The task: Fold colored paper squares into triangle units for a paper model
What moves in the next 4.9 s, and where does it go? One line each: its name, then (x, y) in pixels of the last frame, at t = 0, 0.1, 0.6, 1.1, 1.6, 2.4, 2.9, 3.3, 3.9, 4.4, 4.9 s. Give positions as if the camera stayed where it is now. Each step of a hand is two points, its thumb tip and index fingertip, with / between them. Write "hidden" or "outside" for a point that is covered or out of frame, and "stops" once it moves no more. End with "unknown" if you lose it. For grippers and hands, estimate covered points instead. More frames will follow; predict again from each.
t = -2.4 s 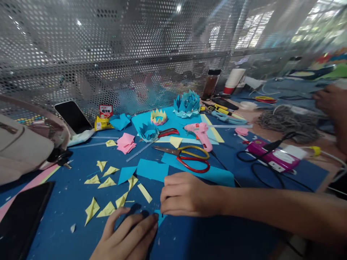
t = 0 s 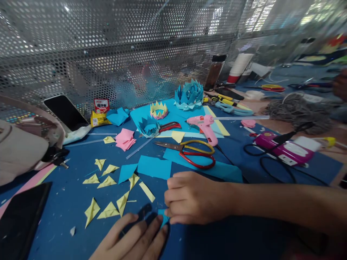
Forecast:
small folded blue paper triangle: (163, 217) (163, 217) (164, 214) (163, 216) (163, 217) (161, 220) (162, 215) (167, 224) (167, 229) (166, 236) (89, 184)
right hand: (168, 223)/(175, 213) (168, 222)/(174, 215) (172, 229)/(167, 220) (170, 219)/(172, 215) (170, 215)/(182, 216) (170, 229)/(173, 223) (164, 232)/(167, 208) (164, 229)/(176, 226) (165, 238)/(183, 235) (168, 259)/(184, 246) (168, 223)/(174, 234)

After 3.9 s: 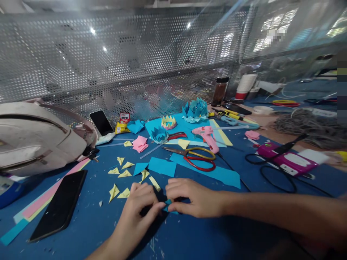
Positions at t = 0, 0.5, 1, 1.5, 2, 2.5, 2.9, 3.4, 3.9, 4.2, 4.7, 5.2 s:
small folded blue paper triangle: (168, 206) (166, 206) (115, 169) (112, 173) (110, 176) stops
blue paper square: (140, 168) (140, 168) (140, 168) (140, 168) (142, 163) (171, 211) (166, 212) (166, 211) (167, 211) stops
left hand: (166, 199)/(156, 215) (164, 203)/(156, 218) (114, 164)/(107, 176) (131, 165)/(130, 160) (147, 157)/(147, 152) (166, 201)/(162, 201) (156, 203)/(161, 207) (156, 205)/(166, 209) (153, 204)/(166, 210) (152, 202)/(166, 209) (152, 202)/(166, 210) (156, 210)/(169, 211)
right hand: (166, 210)/(179, 210) (166, 217)/(179, 215) (168, 194)/(172, 205) (170, 199)/(173, 210) (172, 201)/(175, 211) (170, 205)/(175, 203) (170, 207)/(170, 205) (172, 212)/(172, 209) (210, 152)/(223, 155) (208, 147)/(214, 147) (212, 147)/(213, 146) unknown

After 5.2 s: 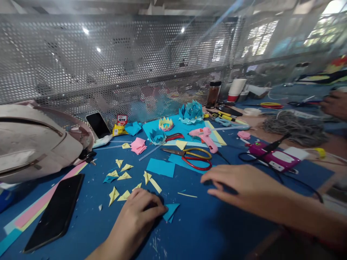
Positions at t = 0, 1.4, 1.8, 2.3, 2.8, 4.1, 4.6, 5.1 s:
blue paper square: (170, 212) (163, 208) (162, 210) (162, 210) (161, 209) (159, 207) (162, 206) (163, 211)
left hand: (157, 210)/(170, 210) (153, 200)/(162, 198) (153, 212)/(163, 211) (156, 212)/(163, 213) (154, 218)/(162, 218) (145, 226)/(163, 219) (139, 219)/(159, 212) (143, 222)/(158, 217)

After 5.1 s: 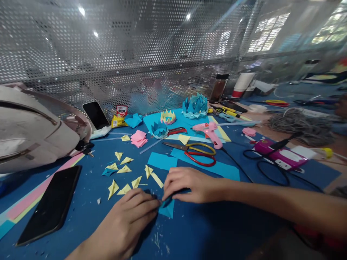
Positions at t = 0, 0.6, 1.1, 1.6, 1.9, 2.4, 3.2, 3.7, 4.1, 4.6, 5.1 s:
blue paper square: (167, 207) (169, 203) (168, 205) (167, 194) (169, 200) (170, 201) (169, 200) (168, 201) (167, 200) (171, 200) (166, 199)
left hand: (146, 220)/(162, 213) (154, 221)/(166, 213) (148, 222)/(164, 213) (148, 211)/(171, 192) (148, 210)/(170, 205) (151, 219)/(163, 214) (154, 225)/(169, 214) (164, 228)/(175, 218) (165, 240)/(174, 221) (156, 222)/(169, 208) (158, 197)/(157, 198)
right hand: (172, 197)/(165, 201) (177, 206)/(170, 205) (173, 200)/(173, 193) (170, 197)/(165, 184) (172, 192)/(168, 191) (178, 193)/(169, 201) (178, 192)/(169, 200) (177, 196)/(166, 201) (178, 197)/(160, 200) (178, 205)/(173, 192) (164, 197)/(166, 195)

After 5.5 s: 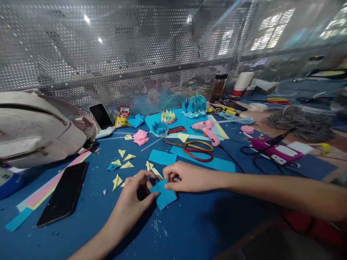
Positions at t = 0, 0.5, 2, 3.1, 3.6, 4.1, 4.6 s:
blue paper square: (164, 194) (167, 196) (162, 199) (165, 188) (163, 185) (161, 182) (167, 190)
left hand: (154, 188)/(156, 179) (156, 192)/(167, 193) (155, 206)/(163, 204) (158, 191)/(157, 193) (157, 182)/(155, 179) (161, 188)/(155, 174) (159, 186)/(158, 178)
right hand: (166, 188)/(170, 187) (173, 190)/(165, 194) (163, 208)/(155, 196) (163, 183)/(169, 186) (165, 181)/(174, 183) (167, 186)/(179, 186) (167, 180)/(174, 184)

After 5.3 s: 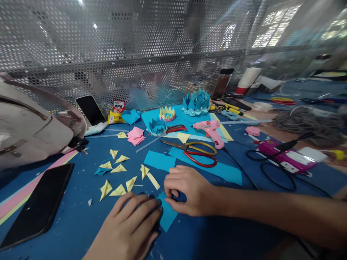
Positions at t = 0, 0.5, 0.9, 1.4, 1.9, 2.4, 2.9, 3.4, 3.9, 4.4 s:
left hand: (154, 220)/(165, 211) (161, 221)/(164, 208) (160, 223)/(164, 208) (162, 226)/(165, 208) (153, 218)/(164, 207) (149, 225)/(162, 215) (156, 227)/(163, 216) (159, 228)/(167, 216) (154, 228)/(168, 219) (144, 220)/(170, 218)
right hand: (167, 199)/(174, 199) (163, 205)/(164, 202) (165, 206)/(162, 203) (166, 206)/(162, 204) (166, 207)/(164, 200) (166, 203)/(172, 199) (168, 209)/(169, 204) (169, 207)/(166, 202) (169, 209)/(167, 200) (169, 205)/(167, 203)

